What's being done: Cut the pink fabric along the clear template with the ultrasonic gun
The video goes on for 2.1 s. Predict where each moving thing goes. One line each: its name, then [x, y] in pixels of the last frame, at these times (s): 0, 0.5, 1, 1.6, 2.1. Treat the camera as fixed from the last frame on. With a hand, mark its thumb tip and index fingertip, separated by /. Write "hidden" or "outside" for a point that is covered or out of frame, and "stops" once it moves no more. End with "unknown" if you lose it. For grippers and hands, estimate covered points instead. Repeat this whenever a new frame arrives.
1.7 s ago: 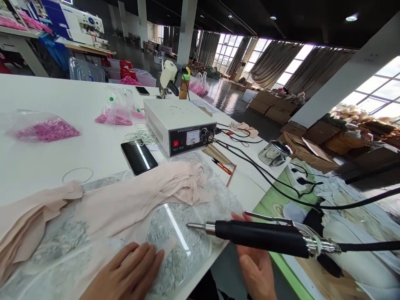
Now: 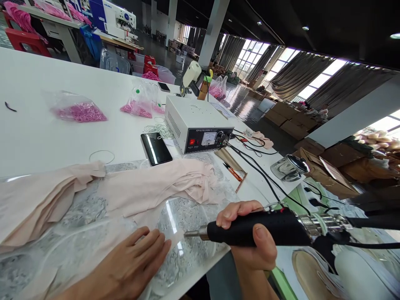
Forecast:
black ultrasonic cutting gun: [262, 228] [257, 227] [259, 228] [248, 233] [250, 234]
single pale pink fabric piece: [109, 256] [109, 255] [102, 258] stops
left hand: [155, 264]/[177, 248] [154, 265]/[172, 251] [152, 262]/[173, 247] [148, 259]/[174, 246] [150, 258]/[174, 248]
right hand: [258, 227]/[244, 216] [253, 226]/[239, 211] [254, 227]/[241, 213] [244, 234]/[230, 218] [246, 236]/[231, 220]

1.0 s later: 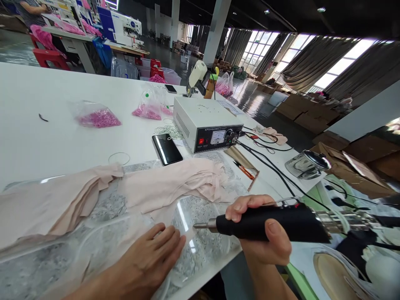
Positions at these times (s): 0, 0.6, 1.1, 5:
black ultrasonic cutting gun: [275, 224] [264, 229] [266, 230] [251, 233]
single pale pink fabric piece: [125, 248] [124, 248] [126, 249] [126, 290]
left hand: [168, 254]/[187, 242] [165, 252]/[189, 241] [167, 251]/[189, 242] [177, 258]/[176, 259]
right hand: [269, 223]/[255, 209] [260, 229]/[244, 214] [261, 231]/[245, 216] [272, 232]/[257, 216]

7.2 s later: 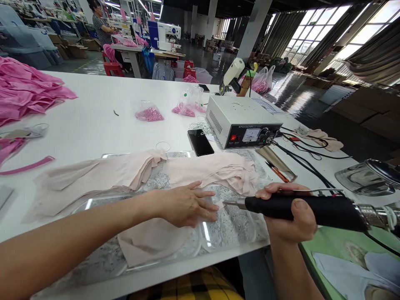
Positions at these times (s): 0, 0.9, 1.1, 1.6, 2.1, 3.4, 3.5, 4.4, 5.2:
black ultrasonic cutting gun: [303, 210] [302, 204] [301, 203] [301, 204] [300, 201] [307, 211] [307, 209] [314, 212] [300, 211]
left hand: [195, 226]/[219, 224] [193, 221]/[221, 218] [196, 223]/[221, 216] [195, 228]/[207, 222] [193, 226]/[202, 220] stops
right hand: [295, 201]/[283, 191] [295, 196]/[284, 186] [294, 195]/[283, 186] [293, 195]/[283, 186] [295, 193]/[284, 184] [301, 203]/[286, 191] [299, 202]/[286, 191] [306, 206]/[290, 192] [286, 204]/[276, 195]

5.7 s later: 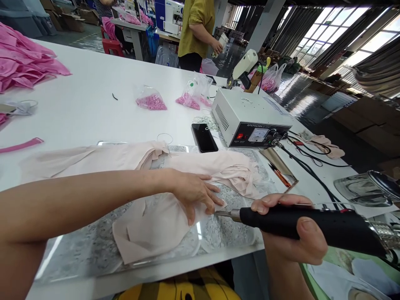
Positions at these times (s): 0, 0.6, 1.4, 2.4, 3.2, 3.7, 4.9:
black ultrasonic cutting gun: [309, 227] [309, 226] [309, 237] [290, 241] [282, 243] [317, 241] [317, 249]
single pale pink fabric piece: [156, 224] [157, 224] [157, 224] [156, 226] [156, 226] [180, 232] [172, 238]
left hand: [193, 222]/[204, 220] [192, 230]/[204, 220] [192, 230]/[204, 220] [191, 226]/[203, 220] [191, 227]/[202, 221] [242, 255]/[234, 230] [174, 251]/[183, 235]
right hand: [304, 221]/[286, 204] [299, 222]/[282, 207] [297, 233]/[280, 217] [282, 241]/[265, 220] [276, 242]/[258, 223] [333, 241]/[291, 203] [318, 247]/[287, 220]

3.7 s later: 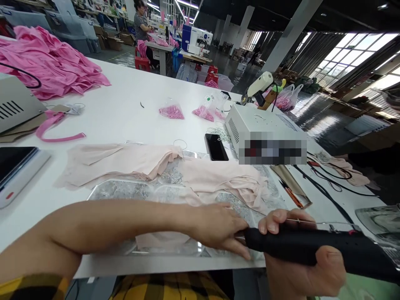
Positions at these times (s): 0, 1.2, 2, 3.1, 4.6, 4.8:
black ultrasonic cutting gun: [320, 249] [321, 260] [283, 223] [262, 207] [260, 205] [260, 203]
single pale pink fabric piece: [188, 229] [181, 232] [178, 232] [178, 231] stops
left hand: [246, 261]/[240, 236] [182, 243]/[190, 231] [182, 230]/[190, 224] [183, 226]/[193, 214] stops
right hand: [335, 249]/[297, 213] [323, 258]/[293, 230] [283, 219]/[264, 208] [259, 201]/[245, 193] [257, 199]/[243, 190] [254, 198]/[242, 189]

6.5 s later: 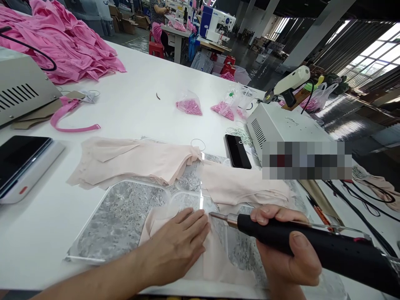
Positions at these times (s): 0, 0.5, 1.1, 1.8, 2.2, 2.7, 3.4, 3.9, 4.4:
black ultrasonic cutting gun: [309, 242] [309, 241] [334, 255] [318, 246] [334, 258] [327, 255] [342, 270] outside [366, 298]
left hand: [207, 245]/[213, 227] [207, 246]/[212, 227] [205, 244]/[214, 228] [207, 243]/[216, 231] [206, 244]/[215, 231] [207, 245]/[216, 232] [205, 244]/[218, 236] [201, 242]/[219, 239] [200, 241]/[216, 240]
right hand: [293, 233]/[279, 220] [291, 228]/[278, 217] [316, 241]/[297, 225] [299, 232]/[288, 221] [314, 243]/[299, 230] [305, 241]/[291, 230] [318, 255]/[301, 242] [358, 296]/[331, 269] [339, 280]/[321, 261]

